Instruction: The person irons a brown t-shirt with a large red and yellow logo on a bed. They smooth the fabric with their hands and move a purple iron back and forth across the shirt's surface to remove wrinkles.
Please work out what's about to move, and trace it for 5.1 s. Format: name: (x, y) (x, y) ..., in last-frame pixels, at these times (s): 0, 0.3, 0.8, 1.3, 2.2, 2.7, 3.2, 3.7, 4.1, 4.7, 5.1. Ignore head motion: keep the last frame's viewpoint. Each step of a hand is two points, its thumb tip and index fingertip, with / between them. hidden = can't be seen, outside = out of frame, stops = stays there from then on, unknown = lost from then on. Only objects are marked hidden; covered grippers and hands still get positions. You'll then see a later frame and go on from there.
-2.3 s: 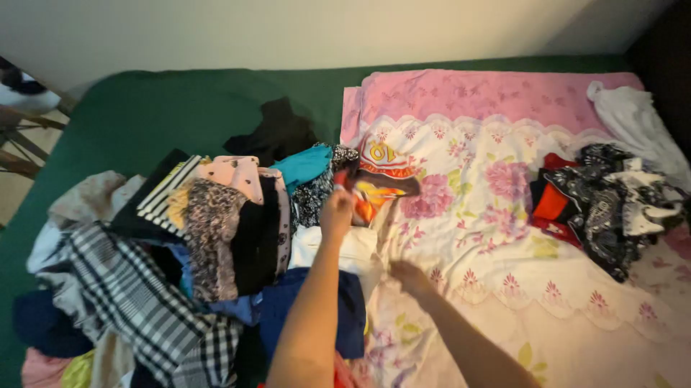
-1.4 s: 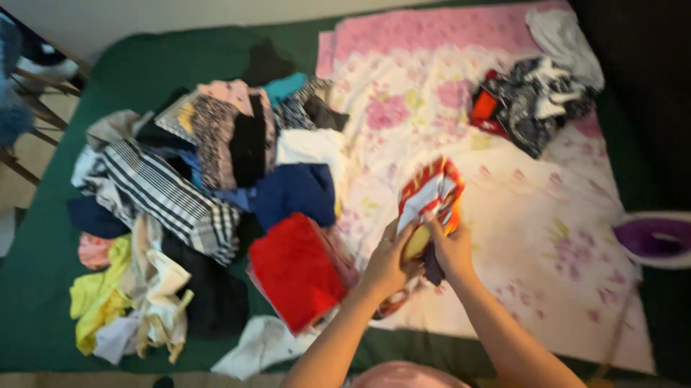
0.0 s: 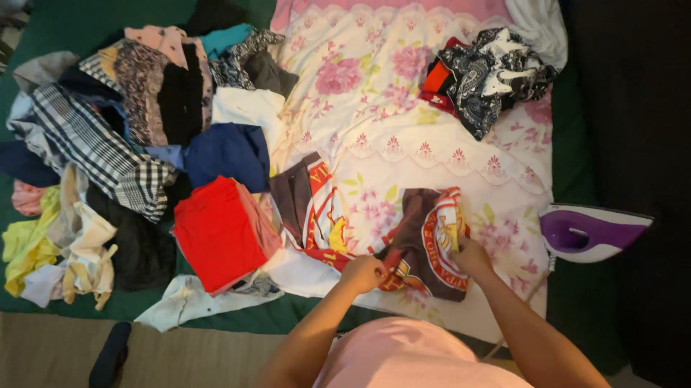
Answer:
brown t-shirt with red and yellow logo: (394, 242) (374, 240) (394, 238) (390, 233) (424, 173) (418, 99) (466, 76) (387, 192) (392, 198) (393, 194) (392, 187)
left hand: (383, 277)/(383, 274) (396, 254)/(408, 236) (400, 205)/(417, 193) (405, 215)/(411, 199) (430, 151)/(440, 143) (376, 67)/(370, 68) (324, 93)/(323, 81) (310, 210)/(303, 219) (370, 290)/(373, 277) (384, 267)/(379, 250) (379, 242)/(381, 239)
right hand: (452, 255)/(455, 248) (412, 271)/(404, 269) (433, 246)/(439, 248) (419, 218)/(430, 178) (403, 223)/(408, 207) (533, 116)/(515, 112) unknown

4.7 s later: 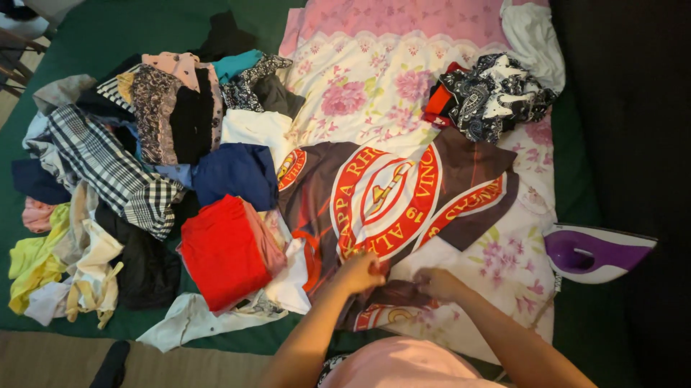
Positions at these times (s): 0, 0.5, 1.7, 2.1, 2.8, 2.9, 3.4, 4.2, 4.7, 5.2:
brown t-shirt with red and yellow logo: (391, 210) (391, 204) (390, 139) (419, 73) (393, 194) (393, 192) (395, 198) (400, 205) (395, 207) (421, 188)
left hand: (382, 284)/(378, 267) (378, 260)/(380, 256) (234, 128)/(231, 114) (200, 64)/(203, 26) (296, 266)/(305, 258) (310, 256)/(311, 250) (377, 280)/(381, 270) (368, 268)/(365, 261) (341, 260)/(333, 262) (388, 209)/(387, 197)
right hand: (418, 291)/(414, 280) (432, 265)/(431, 240) (595, 125)/(589, 118) (621, 78)/(616, 59) (516, 285)/(513, 269) (498, 279)/(493, 262) (437, 284)/(427, 270) (465, 252)/(476, 242) (420, 292)/(426, 289) (456, 236)/(464, 217)

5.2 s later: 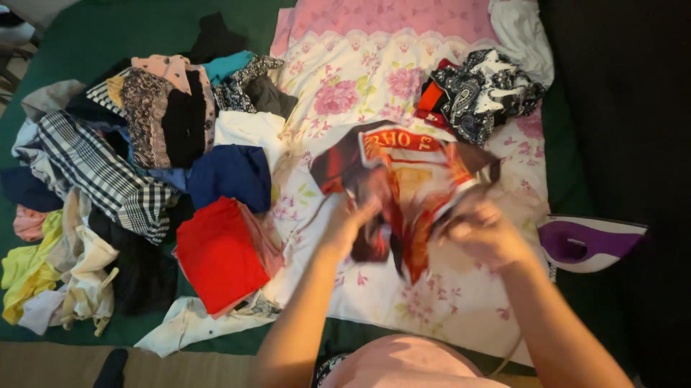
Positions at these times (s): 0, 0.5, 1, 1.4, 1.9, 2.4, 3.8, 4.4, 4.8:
brown t-shirt with red and yellow logo: (408, 189) (419, 167) (423, 181) (421, 191) (475, 73) (433, 167) (427, 211) (418, 212) (418, 212)
purple and white iron: (588, 244) (588, 244) (588, 244) (588, 244) (588, 244) (588, 244) (588, 244) (683, 192) (543, 198)
left hand: (377, 210)/(376, 198) (323, 131)/(316, 112) (287, 99)/(284, 76) (301, 128)/(290, 96) (304, 31)/outside (325, 197)/(312, 192) (373, 255)/(372, 238) (425, 271)/(428, 258) (483, 254)/(478, 250)
right hand: (443, 235)/(451, 216) (532, 175)/(525, 160) (594, 193)/(607, 175) (539, 208)/(545, 192) (676, 142)/(684, 128) (498, 261)/(501, 268) (536, 274)/(555, 271) (573, 250)/(600, 244) (477, 266)/(494, 250)

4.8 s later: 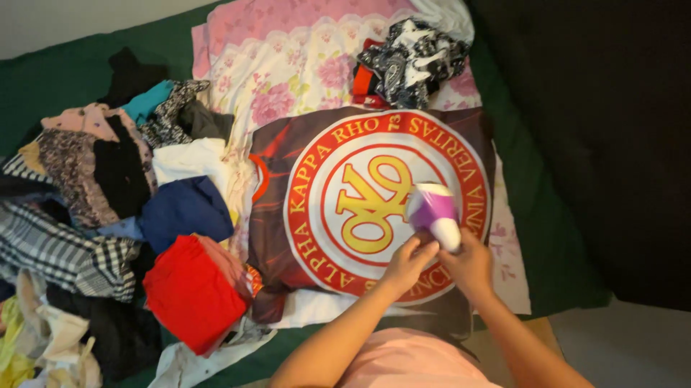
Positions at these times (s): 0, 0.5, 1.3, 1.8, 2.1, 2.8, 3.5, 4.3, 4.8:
brown t-shirt with red and yellow logo: (376, 207) (376, 207) (369, 210) (355, 211) (358, 210) (348, 206) stops
purple and white iron: (434, 213) (381, 266) (337, 268) (296, 255) (310, 266) (346, 279) (340, 277) (293, 270) (301, 262)
left hand: (436, 244)/(434, 238) (375, 260)/(371, 263) (250, 257)/(235, 245) (213, 240)/(221, 252) (219, 243)/(219, 240) (229, 262)/(217, 236) (258, 297)/(260, 292) (240, 286)/(228, 263) (245, 284)/(233, 261)
right hand: (437, 253)/(451, 232) (379, 272)/(371, 245) (328, 280)/(320, 257) (291, 265)/(284, 245) (304, 276)/(296, 255) (341, 291)/(335, 265) (336, 285)/(328, 261) (282, 279)/(277, 258) (295, 272)/(293, 250)

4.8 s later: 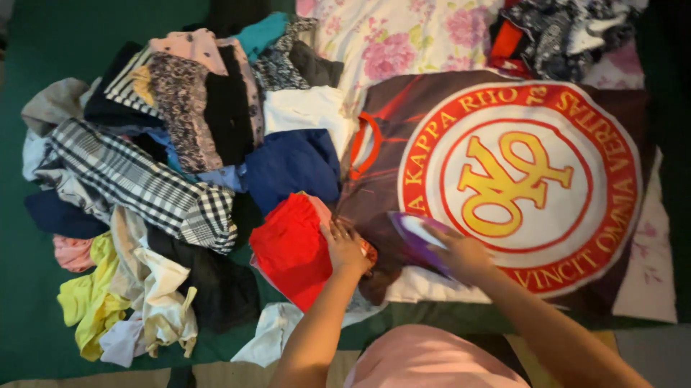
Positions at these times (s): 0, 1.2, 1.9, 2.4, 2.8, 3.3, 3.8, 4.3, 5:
brown t-shirt with red and yellow logo: (502, 185) (502, 185) (454, 184) (452, 180) (476, 184) stops
purple and white iron: (426, 239) (567, 280) (602, 286) (601, 282) (584, 271) (592, 273) (598, 262) (613, 238) (626, 202)
left hand: (365, 256)/(350, 230) (561, 287)/(548, 284) (611, 296)/(598, 294) (611, 295)/(596, 287) (611, 286)/(596, 279) (545, 291)/(536, 281) (509, 323)/(532, 307) (513, 314)/(530, 296) (502, 302)/(504, 285)
right hand: (431, 249)/(425, 226) (567, 296)/(579, 278) (568, 317)/(575, 316) (597, 329)/(597, 318) (579, 316)/(595, 295) (583, 277)/(604, 252) (591, 273)/(609, 239) (608, 245)/(635, 210) (622, 205)/(649, 171)

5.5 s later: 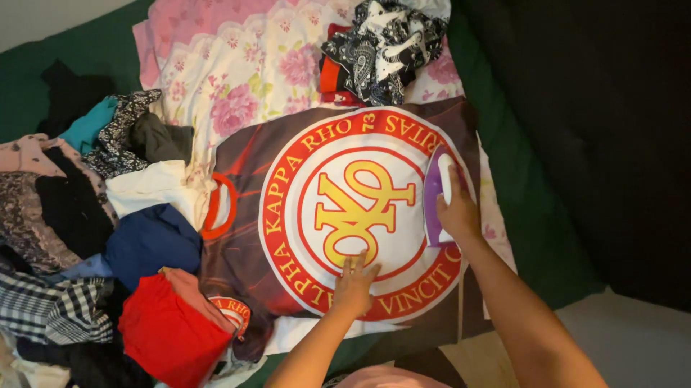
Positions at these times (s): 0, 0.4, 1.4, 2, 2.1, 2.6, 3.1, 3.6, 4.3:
purple and white iron: (445, 196) (437, 189) (418, 152) (423, 150) (422, 155) (356, 198) (389, 220) (386, 204) (372, 153)
left hand: (369, 297)/(378, 266) (365, 293)/(376, 266) (370, 125)/(372, 108) (338, 98)/(336, 92) (354, 116)/(348, 97) (335, 275)/(332, 248) (313, 299)/(302, 275) (352, 309)/(363, 287) (342, 304)/(356, 295)
right hand: (438, 200)/(450, 169) (434, 192)/(444, 163) (417, 162)/(420, 135) (424, 164)/(428, 131) (424, 166)/(428, 133) (362, 217)/(352, 189) (393, 229)/(385, 198) (384, 212)/(382, 179) (368, 154)/(374, 125)

